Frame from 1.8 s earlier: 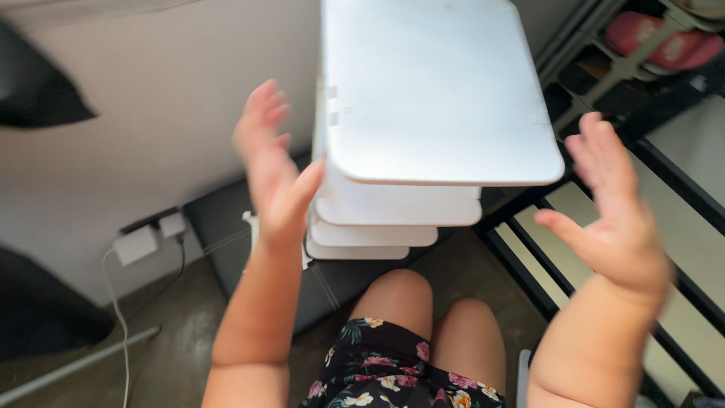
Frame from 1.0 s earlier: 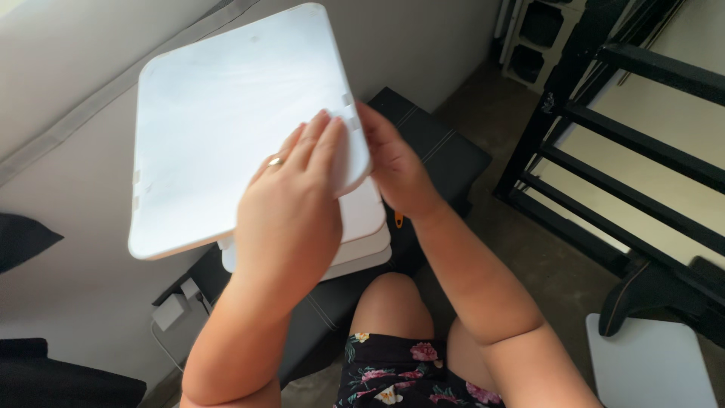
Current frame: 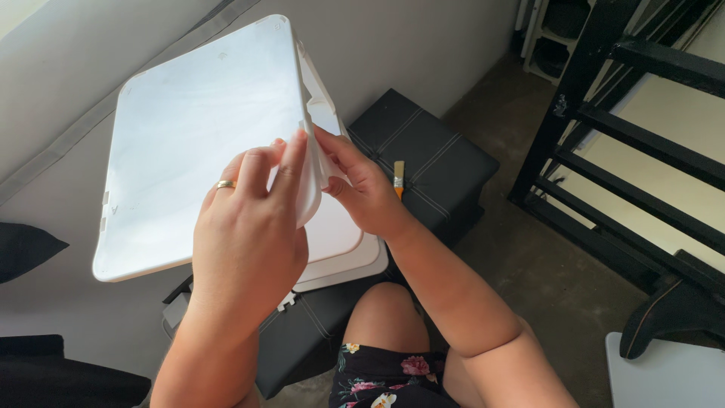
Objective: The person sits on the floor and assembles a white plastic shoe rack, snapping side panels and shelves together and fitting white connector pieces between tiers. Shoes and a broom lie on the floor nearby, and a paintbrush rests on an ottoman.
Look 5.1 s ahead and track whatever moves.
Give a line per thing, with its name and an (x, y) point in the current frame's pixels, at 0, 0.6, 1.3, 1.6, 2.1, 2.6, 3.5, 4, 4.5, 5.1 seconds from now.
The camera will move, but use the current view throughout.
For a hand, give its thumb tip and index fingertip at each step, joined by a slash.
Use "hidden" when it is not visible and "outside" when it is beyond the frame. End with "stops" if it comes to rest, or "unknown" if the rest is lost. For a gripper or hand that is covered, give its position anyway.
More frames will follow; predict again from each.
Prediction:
white plastic shoe rack: (227, 159) (233, 151) (257, 147) (279, 173) (271, 171) (266, 172) (273, 171) (269, 174) (262, 178) (260, 175)
left hand: (282, 219)/(296, 138) (272, 225)/(296, 141) (319, 204)/(309, 131) (287, 13)/(283, 9) (288, 27)/(288, 29) (280, 26)/(278, 28) (292, 22)/(288, 30) (288, 25)/(287, 31) (281, 33)/(283, 37) (281, 28)/(282, 32)
right hand: (320, 180)/(315, 126) (319, 185)/(317, 126) (356, 142)/(347, 98) (329, 73)/(329, 38) (309, 67)/(296, 49) (303, 67)/(293, 44) (308, 66)/(301, 45) (306, 69)/(305, 54) (299, 71)/(297, 60) (300, 72)/(301, 63)

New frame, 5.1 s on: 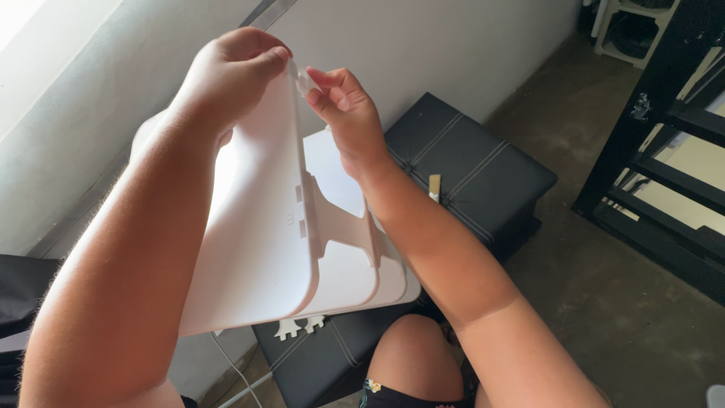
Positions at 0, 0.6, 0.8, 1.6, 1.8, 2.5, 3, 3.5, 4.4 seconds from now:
white plastic shoe rack: (266, 210) (277, 203) (279, 201) (273, 200) (273, 201) (275, 199) (270, 207) (266, 210) (271, 206)
left hand: (279, 51)/(285, 54) (290, 49)/(294, 53) (292, 55)/(298, 57) (287, 54)/(295, 51) (287, 52)/(299, 56) (285, 54)/(298, 60) (283, 58)/(299, 66) (277, 49)/(291, 65) (281, 55)/(298, 64)

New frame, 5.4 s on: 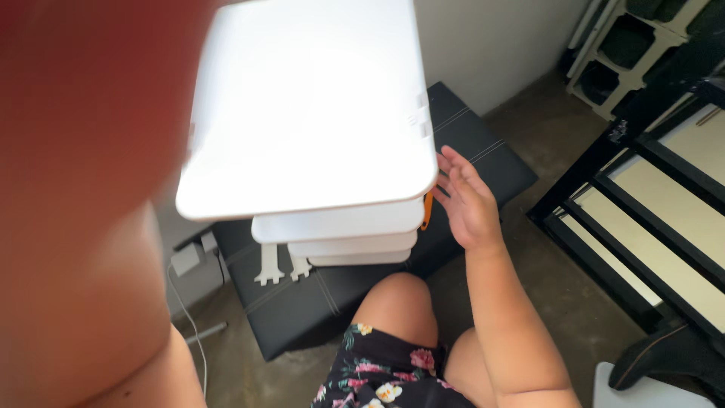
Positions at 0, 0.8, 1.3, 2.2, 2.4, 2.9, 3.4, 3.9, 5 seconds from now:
white plastic shoe rack: (317, 136) (405, 137) (409, 148) (407, 141) (399, 146) (356, 155) (274, 159) (269, 136) (260, 138)
right hand: (451, 173)/(442, 152) (427, 208)/(422, 205) (421, 219)/(424, 205) (446, 213)/(450, 206) (440, 201)/(451, 169) (427, 216)/(427, 190) (414, 234)/(408, 224) (363, 190)/(387, 138) (373, 190)/(388, 148)

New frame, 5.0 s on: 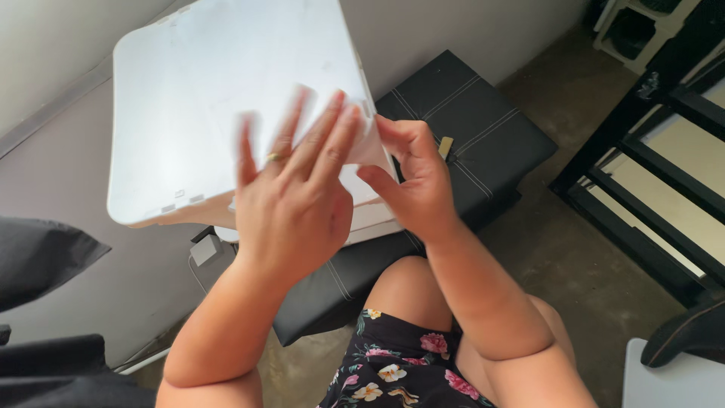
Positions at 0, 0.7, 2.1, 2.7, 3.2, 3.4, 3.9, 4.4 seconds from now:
white plastic shoe rack: (249, 125) (301, 134) (264, 111) (267, 128) (325, 130) (340, 125) (328, 105) (343, 139)
left hand: (328, 186)/(327, 122) (341, 245)/(292, 225) (385, 88)/(383, 30) (395, 252)/(394, 251) (353, 250)/(340, 234) (330, 234)/(319, 218) (299, 196)/(293, 185) (267, 225)/(198, 183)
right hand: (368, 170)/(381, 123) (423, 168)/(405, 151) (398, 80)/(402, 46) (425, 141)/(433, 90) (427, 159)/(431, 127) (427, 184)/(431, 153) (362, 255)/(371, 208) (418, 122)/(426, 89)

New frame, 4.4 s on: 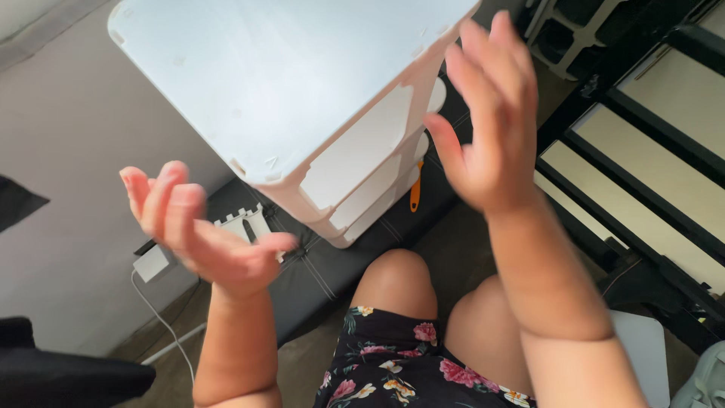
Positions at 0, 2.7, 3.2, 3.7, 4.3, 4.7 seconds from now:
pair of white plastic connectors: (247, 227) (303, 201) outside (556, 393) (581, 353) outside
mint green sandal: (702, 382) (702, 382) (702, 382) (695, 407) outside outside
left hand: (273, 224)/(191, 181) (327, 217)/(310, 209) outside outside (616, 389)/(611, 379) outside
right hand: (429, 113)/(446, 80) (557, 331)/(570, 316) outside outside outside outside

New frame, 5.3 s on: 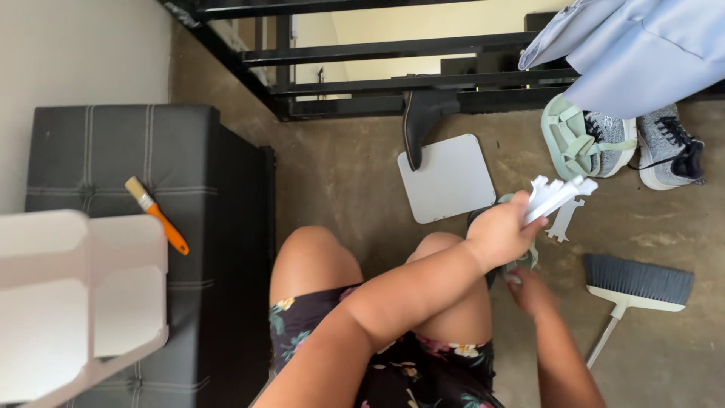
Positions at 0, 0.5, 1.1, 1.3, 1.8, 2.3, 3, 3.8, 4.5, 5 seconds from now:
pair of white plastic connectors: (549, 201) (505, 249) (503, 269) (499, 272) (497, 277) (485, 268) (502, 271) (467, 234) (480, 212) (341, 189)
single white plastic connector: (563, 219) (563, 219) (563, 219) (563, 219) (563, 219) (563, 219) (563, 219) (562, 226) (596, 247) (491, 162)
mint green sandal: (569, 138) (569, 138) (564, 170) (559, 170) (536, 189) stops
grey knit sneaker: (611, 142) (611, 142) (611, 142) (611, 142) (611, 142) (591, 164) (603, 285) (581, 306) stops
left hand: (543, 220)/(526, 206) (475, 261)/(483, 246) (475, 270)/(481, 260) (474, 276)/(480, 261) (476, 284)/(479, 267) (461, 265)/(465, 253) (481, 275)/(483, 255) (455, 248)/(458, 225) (467, 233)/(465, 210) (343, 197)/(357, 191)
right hand: (501, 272)/(504, 260) (538, 203)/(538, 194) (502, 204)/(503, 200) (520, 205)/(529, 199) (543, 194)/(550, 196) (561, 177)/(601, 163) (573, 318)/(582, 307) (529, 245)/(544, 227) (577, 242)/(591, 245) (475, 185)/(476, 163)

